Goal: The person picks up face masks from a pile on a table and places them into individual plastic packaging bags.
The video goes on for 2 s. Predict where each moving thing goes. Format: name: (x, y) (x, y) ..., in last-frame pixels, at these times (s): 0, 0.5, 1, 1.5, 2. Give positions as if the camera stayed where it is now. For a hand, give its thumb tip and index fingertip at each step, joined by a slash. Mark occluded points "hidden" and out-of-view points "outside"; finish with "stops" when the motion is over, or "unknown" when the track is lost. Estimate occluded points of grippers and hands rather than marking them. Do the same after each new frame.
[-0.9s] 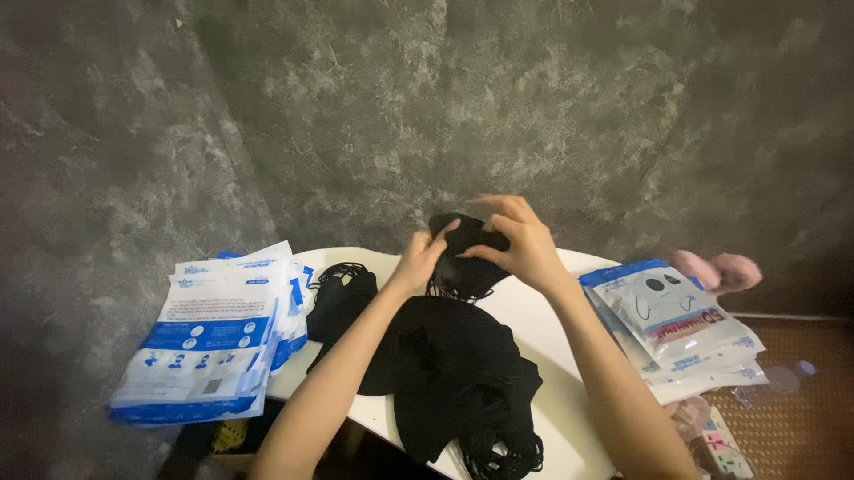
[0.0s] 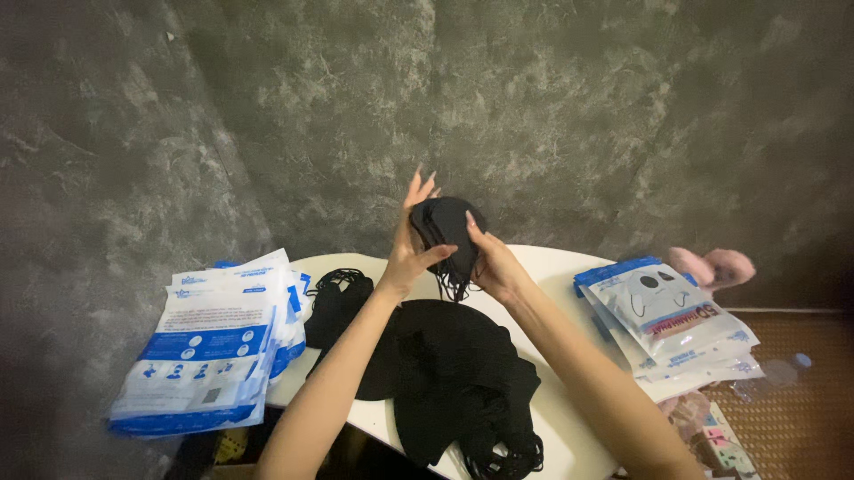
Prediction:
stack of black face masks: (448, 237) (448, 252) (462, 241) (442, 221) (455, 255)
left hand: (458, 244)/(419, 175) (441, 222)/(444, 196) (453, 224)/(435, 205) (422, 210)/(426, 205) (445, 233)/(456, 225)
right hand: (465, 216)/(453, 225) (455, 227)/(436, 246) (465, 221)/(493, 203) (449, 239)/(454, 236) (461, 250)/(455, 220)

